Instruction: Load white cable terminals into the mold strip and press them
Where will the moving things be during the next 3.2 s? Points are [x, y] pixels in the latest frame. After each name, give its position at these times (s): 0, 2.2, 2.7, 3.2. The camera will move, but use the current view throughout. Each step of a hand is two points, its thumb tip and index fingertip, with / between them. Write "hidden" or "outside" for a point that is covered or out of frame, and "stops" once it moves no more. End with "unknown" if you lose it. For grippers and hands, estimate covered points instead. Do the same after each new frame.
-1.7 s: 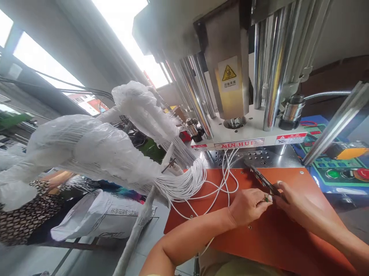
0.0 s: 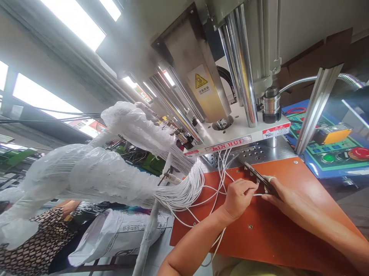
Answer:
left hand: [254, 188]/[260, 189] outside outside outside

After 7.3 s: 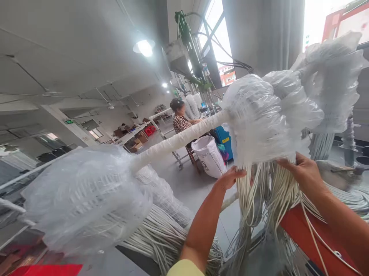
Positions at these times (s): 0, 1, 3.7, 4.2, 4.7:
plastic-wrapped bundle of white cables: [257, 142] [277, 153] [307, 216] [263, 150] outside
left hand: [247, 173]/[252, 178] [242, 166]/[253, 187] [199, 169]/[218, 176] [245, 164]/[299, 178] [288, 207]/[284, 207]
right hand: [277, 158]/[280, 156] [297, 185]/[282, 187] outside unknown

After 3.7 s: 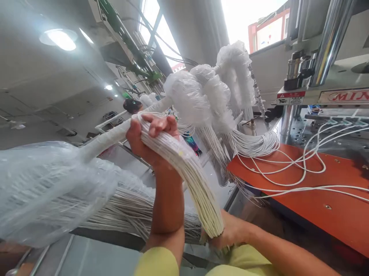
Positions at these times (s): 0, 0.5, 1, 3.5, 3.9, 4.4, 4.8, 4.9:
dark metal mold strip: hidden hidden outside outside outside outside [364, 179] [360, 177]
plastic-wrapped bundle of white cables: [193, 130] [194, 108] [203, 135] [203, 130] [198, 125] stops
pair of white cables with green terminals: hidden hidden hidden [321, 167] [354, 186] outside outside outside
left hand: [127, 118]/[141, 121] [164, 117]/[181, 111] [221, 153]/[221, 155] [259, 152]/[259, 149] outside/[363, 189] outside outside outside

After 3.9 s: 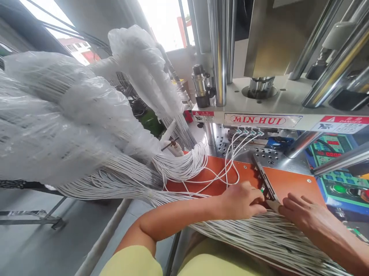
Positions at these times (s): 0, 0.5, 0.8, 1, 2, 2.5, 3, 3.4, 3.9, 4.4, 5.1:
dark metal mold strip: [266, 182] [266, 182] [263, 180] [261, 179] [257, 175] [258, 174] [259, 172] [254, 173] [252, 173] [252, 174] [257, 176]
pair of white cables with green terminals: [246, 194] [246, 194] [246, 194] [246, 194] [240, 189] [239, 190] [239, 190] [239, 190] [247, 188] [246, 190] [245, 192]
pair of white cables with green terminals: [259, 203] [274, 195] [266, 179] [264, 179] [246, 167] [245, 171] [247, 175] [242, 175] [236, 168] [235, 169] [236, 165]
left hand: [268, 212]/[264, 204] [282, 199]/[276, 196] [272, 181]/[272, 181] [271, 181]/[270, 182] [254, 169]/[257, 167] [256, 174]/[257, 174] [256, 177]/[255, 176] [252, 177]/[252, 177] [258, 189]/[260, 189] [258, 189]/[261, 189] [268, 184]/[268, 181]
right hand: [290, 212]/[284, 216] [285, 197]/[276, 197] [277, 180]/[272, 175] [276, 180]/[273, 181] [274, 189]/[267, 183] unknown

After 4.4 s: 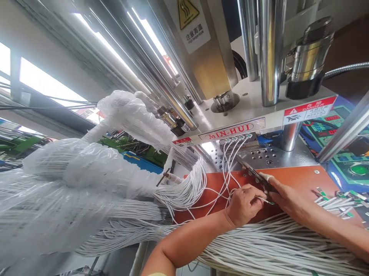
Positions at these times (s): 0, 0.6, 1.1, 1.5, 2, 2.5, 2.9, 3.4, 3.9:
dark metal mold strip: [259, 179] [262, 181] [281, 196] [280, 193] [282, 192] [283, 194] [283, 193] [284, 194] [287, 192]
pair of white cables with green terminals: [257, 199] [251, 204] [265, 206] [269, 205] [276, 209] [275, 209] [276, 211] [276, 210] [263, 199]
pair of white cables with green terminals: [235, 181] [233, 178] [236, 182] [236, 182] hidden hidden hidden hidden [248, 194]
left hand: [262, 199]/[266, 198] [261, 197]/[264, 190] [265, 197]/[260, 183] [271, 194]/[271, 192] [277, 204]/[277, 203] [275, 206]/[277, 203] [273, 207]/[278, 205] [275, 205]/[278, 203] [264, 186]/[257, 184]
right hand: [270, 194]/[259, 183] [264, 194]/[257, 181] [283, 212]/[274, 196] [281, 210]/[275, 197] [282, 210]/[274, 193] [283, 210]/[276, 193] [283, 212]/[275, 189] [284, 212]/[276, 190] [287, 210]/[281, 191]

